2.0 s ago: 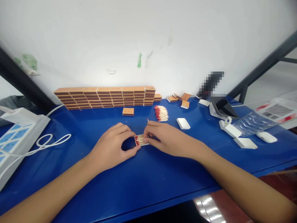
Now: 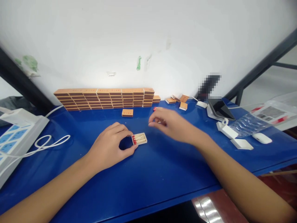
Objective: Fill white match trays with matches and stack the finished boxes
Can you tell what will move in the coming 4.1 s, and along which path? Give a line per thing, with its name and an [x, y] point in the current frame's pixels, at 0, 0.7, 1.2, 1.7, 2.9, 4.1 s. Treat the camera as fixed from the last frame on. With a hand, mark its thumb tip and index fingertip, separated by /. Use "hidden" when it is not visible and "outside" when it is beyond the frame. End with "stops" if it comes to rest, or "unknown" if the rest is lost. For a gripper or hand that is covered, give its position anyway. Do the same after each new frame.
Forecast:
red-tipped match: [150, 123] [159, 123] [154, 126] [142, 138] hidden hidden
red-tipped match: [151, 124] [159, 123] [155, 125] [142, 137] hidden hidden
right hand: [152, 124]/[152, 125] [162, 123]/[163, 124] [156, 125]/[159, 130] [145, 140]/[144, 138] [143, 139]/[146, 142] [139, 146]/[141, 148]

